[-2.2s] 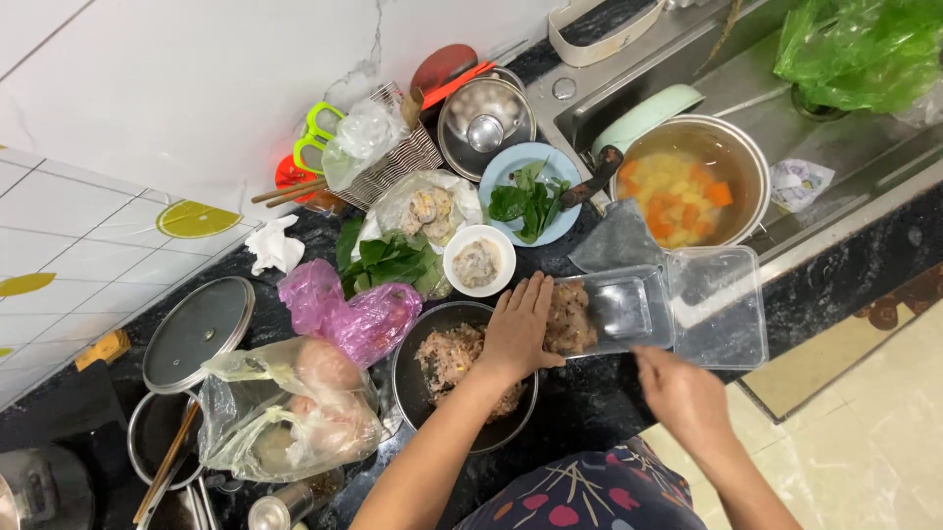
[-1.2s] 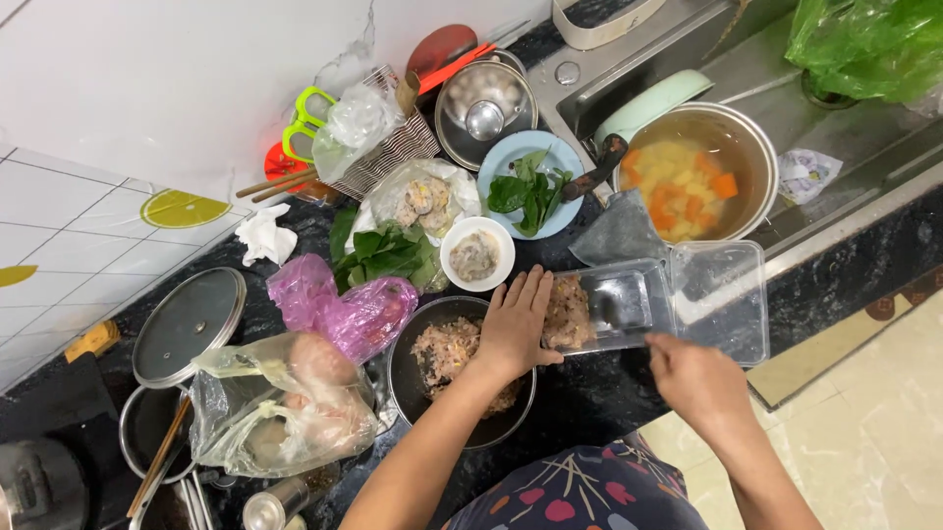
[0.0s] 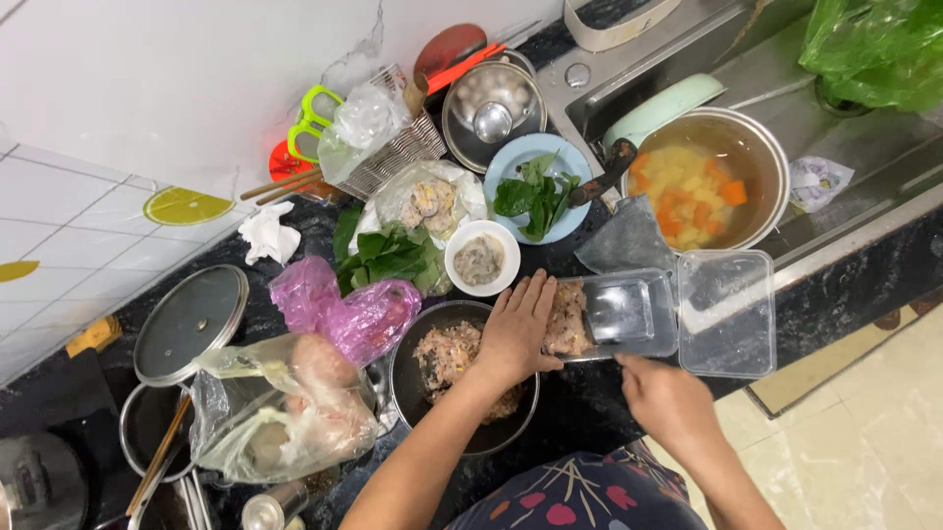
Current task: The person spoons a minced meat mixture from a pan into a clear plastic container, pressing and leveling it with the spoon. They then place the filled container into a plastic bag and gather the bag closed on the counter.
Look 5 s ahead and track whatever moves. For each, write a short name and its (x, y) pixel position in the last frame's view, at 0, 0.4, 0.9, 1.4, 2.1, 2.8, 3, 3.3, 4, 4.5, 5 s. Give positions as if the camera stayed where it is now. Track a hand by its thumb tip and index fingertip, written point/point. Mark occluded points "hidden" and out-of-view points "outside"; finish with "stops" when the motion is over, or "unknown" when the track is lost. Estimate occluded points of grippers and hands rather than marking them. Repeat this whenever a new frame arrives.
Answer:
metal spoon: (592, 355) (641, 325) (610, 324) (625, 298) (652, 344) (612, 349) (607, 353) (610, 360) (650, 353) (610, 359) (618, 364)
clear plastic container: (613, 315) (611, 318) (605, 326) (600, 316) (611, 330) (617, 380) (617, 380) (618, 376) stops
left hand: (558, 369)/(547, 276) (548, 331)/(543, 265) (532, 308)/(533, 270) (611, 368)/(583, 357) (577, 364)/(557, 337) (573, 396)/(562, 363) (573, 396)/(563, 362) (577, 392)/(564, 361) (586, 397)/(569, 365) stops
right hand: (626, 372)/(620, 358) (725, 338)/(673, 313) (677, 328)/(629, 322) (690, 313)/(672, 294) (721, 374)/(705, 348) (666, 365)/(648, 349) (659, 372)/(647, 357) (659, 380)/(644, 362) (697, 393)/(689, 376) (656, 382)/(643, 365) (677, 376)/(660, 359)

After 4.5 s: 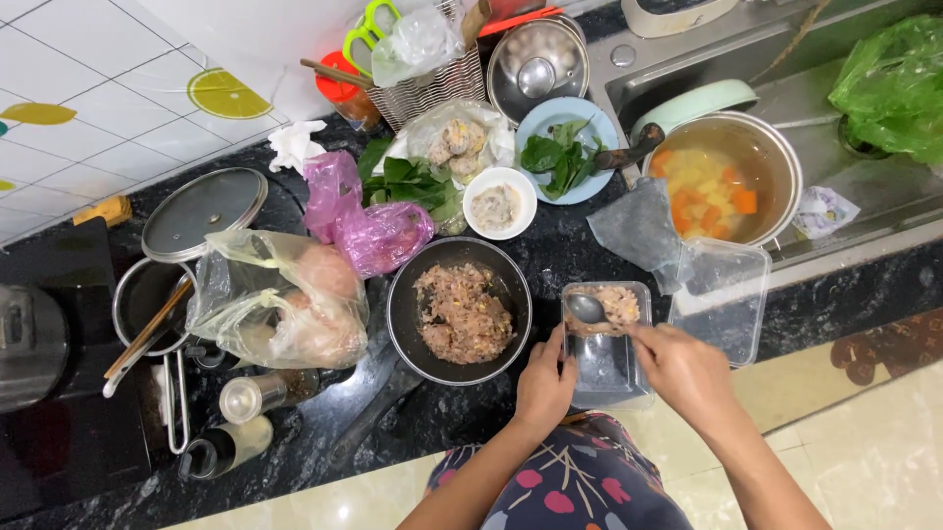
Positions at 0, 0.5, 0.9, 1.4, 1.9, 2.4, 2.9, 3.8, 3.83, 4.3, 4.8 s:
metal spoon: (601, 317) (606, 327) (618, 317) (644, 322) (628, 337) (627, 317) (638, 338) (544, 335) (526, 338) (458, 338) (462, 336)
clear plastic container: (607, 342) (608, 341) (608, 339) (607, 341) (615, 339) (612, 341) (606, 340) (584, 333) stops
left hand: (571, 360)/(560, 323) (569, 360)/(559, 322) (568, 356)/(559, 321) (570, 360)/(560, 321) (584, 372)/(558, 325) (588, 377)/(563, 334) (571, 365)/(553, 323) (456, 426)/(452, 397) (433, 424)/(424, 394) (363, 421)/(351, 390) (364, 418)/(354, 389)
right hand: (640, 343)/(631, 328) (660, 344)/(647, 327) (672, 338)/(661, 322) (700, 343)/(687, 323) (656, 392)/(652, 364) (643, 373)/(642, 344) (689, 386)/(684, 356) (602, 377)/(587, 347) (586, 378)/(569, 348) (508, 368)/(481, 344) (517, 351)/(481, 336)

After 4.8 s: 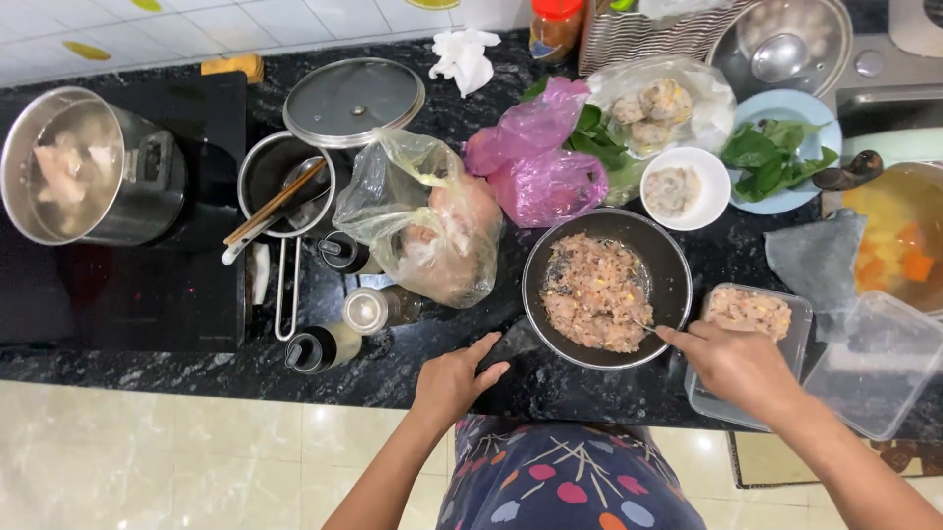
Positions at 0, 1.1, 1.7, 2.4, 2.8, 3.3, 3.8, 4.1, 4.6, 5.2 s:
metal spoon: (634, 321) (632, 293) (629, 337) (632, 331) (694, 342) (762, 383) (759, 380) (655, 319) (629, 349) (723, 366)
right hand: (697, 357)/(660, 329) (685, 347)/(661, 313) (662, 354)/(636, 328) (662, 338)/(642, 332) (742, 359)/(716, 345) (801, 428)/(788, 401) (815, 447)/(806, 408) (714, 352)/(690, 327) (666, 361)/(648, 350) (784, 396)/(757, 379)

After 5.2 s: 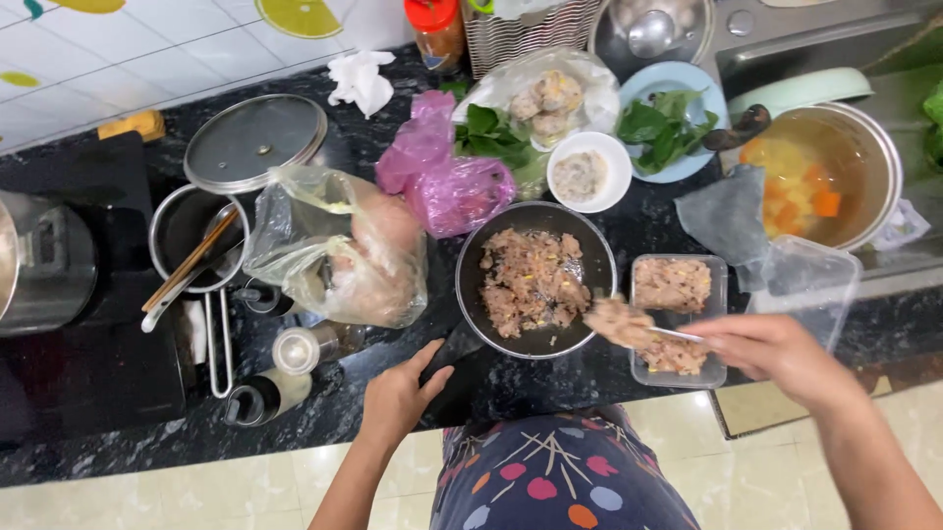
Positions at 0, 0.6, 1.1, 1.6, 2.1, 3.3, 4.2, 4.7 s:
metal spoon: (656, 330) (701, 358) (691, 356) (587, 315) (549, 333) (710, 361) (723, 355) (706, 365)
left hand: (449, 372)/(438, 340) (450, 369)/(438, 337) (451, 370)/(438, 339) (449, 371)/(436, 340) (447, 368)/(431, 339) (617, 390)/(610, 357) (655, 355)/(642, 312) (650, 347)/(640, 311)
right hand: (712, 347)/(688, 336) (753, 417)/(744, 384) (745, 414)/(734, 383) (645, 338)/(612, 312) (594, 360)/(580, 344) (766, 426)/(760, 398) (789, 391)/(775, 372) (762, 399)/(745, 383)

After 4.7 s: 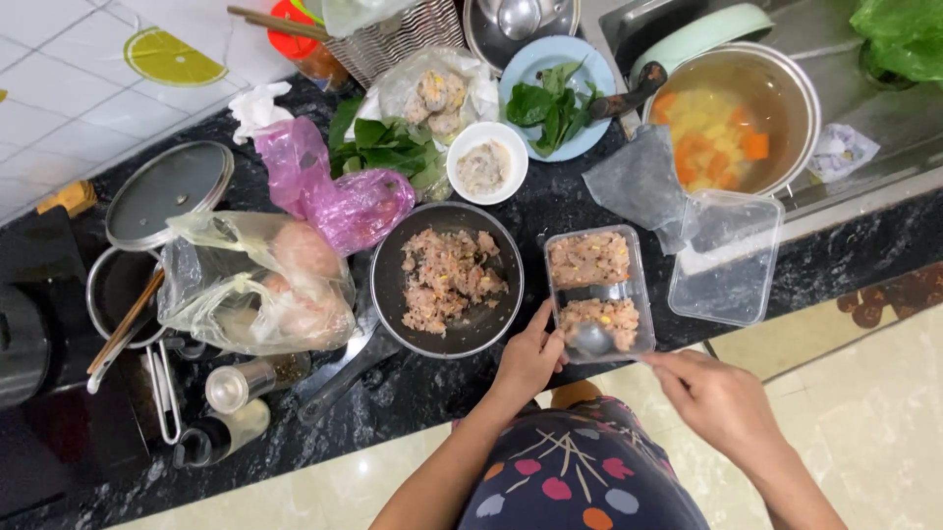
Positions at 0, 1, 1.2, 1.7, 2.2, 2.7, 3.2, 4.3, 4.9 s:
metal spoon: (607, 344) (626, 350) (592, 321) (591, 338) (614, 344) (591, 319) (610, 303) (578, 309) (404, 319)
left hand: (559, 334)/(551, 298) (553, 337)/(542, 299) (552, 341)/(542, 299) (552, 338)/(548, 300) (545, 333)/(544, 311) (552, 343)/(544, 317) (543, 340)/(541, 314) (545, 353)/(528, 321) (425, 380)/(439, 366)
right hand: (661, 372)/(647, 357) (669, 376)/(659, 357) (638, 361)/(626, 344) (635, 371)/(623, 353) (667, 360)/(652, 341) (649, 340)/(634, 329) (663, 330)/(656, 311) (628, 352)/(618, 325) (447, 344)/(426, 328)

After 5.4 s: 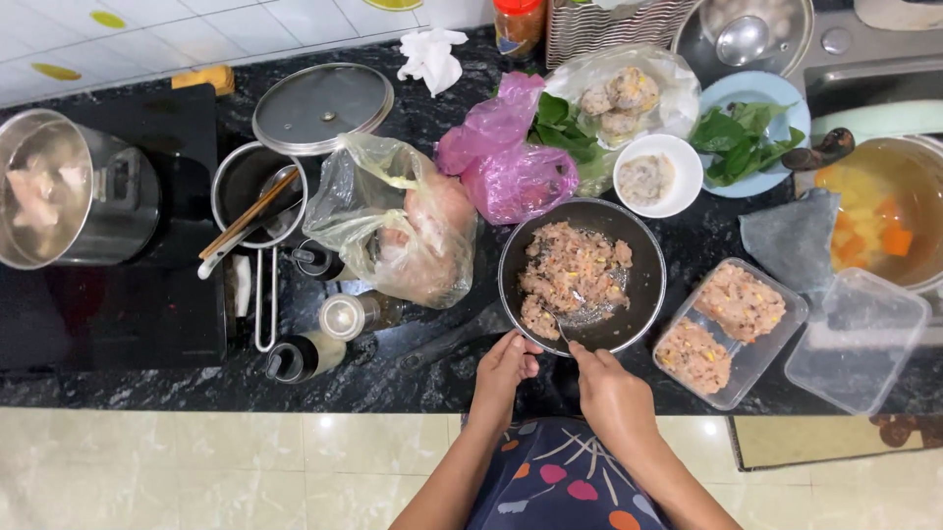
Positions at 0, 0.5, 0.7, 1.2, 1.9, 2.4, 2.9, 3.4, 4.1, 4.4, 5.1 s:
metal spoon: (560, 330) (579, 331) (615, 329) (733, 364) (754, 364) (765, 358) (771, 343) (750, 334) (658, 258) (614, 266) (595, 316)
clear plastic container: (729, 333) (729, 333) (729, 333) (729, 333) (739, 324) (742, 323) (749, 326) stops
left hand: (518, 340)/(536, 335) (521, 343)/(535, 331) (535, 353)/(549, 346) (629, 379)/(638, 368) (671, 355)/(669, 327) (672, 354)/(669, 328) (672, 354)/(673, 328) (662, 353)/(664, 327) (524, 359)/(511, 338) (510, 341)/(526, 344) (508, 351)/(515, 330)
right hand: (585, 371)/(575, 344) (606, 346)/(591, 335) (652, 359)/(636, 344) (763, 429)/(765, 403) (798, 416)/(791, 392) (815, 407)/(806, 382) (830, 393)/(817, 371) (805, 372)/(791, 353) (684, 294)/(680, 271) (627, 306)/(612, 283) (638, 365)/(627, 332)

